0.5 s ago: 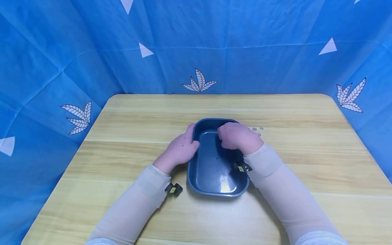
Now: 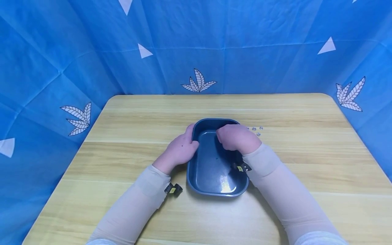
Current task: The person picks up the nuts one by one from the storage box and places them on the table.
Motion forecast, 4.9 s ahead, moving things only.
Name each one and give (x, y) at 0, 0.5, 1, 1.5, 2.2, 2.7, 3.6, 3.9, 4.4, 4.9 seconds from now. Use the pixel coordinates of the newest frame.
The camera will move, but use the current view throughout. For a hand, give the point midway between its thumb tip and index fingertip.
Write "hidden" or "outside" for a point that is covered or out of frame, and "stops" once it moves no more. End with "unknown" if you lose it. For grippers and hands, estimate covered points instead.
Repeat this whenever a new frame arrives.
small silver metal nut: hidden hidden hidden hidden hidden hidden (243, 124) (246, 124) (255, 124) hidden
right hand: (222, 142) (222, 144) (219, 145) (218, 145) (221, 140) (228, 133) (245, 123) (248, 123) (258, 124) (265, 129)

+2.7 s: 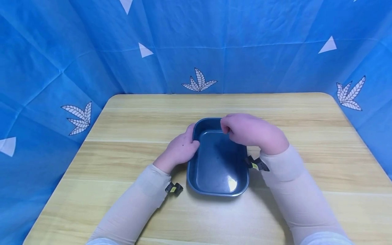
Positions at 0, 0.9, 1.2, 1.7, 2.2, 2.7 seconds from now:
small silver metal nut: hidden (244, 124) (247, 123) (255, 123) hidden hidden
right hand: (229, 133) (246, 122) (249, 122) (259, 123) (266, 129) (267, 129)

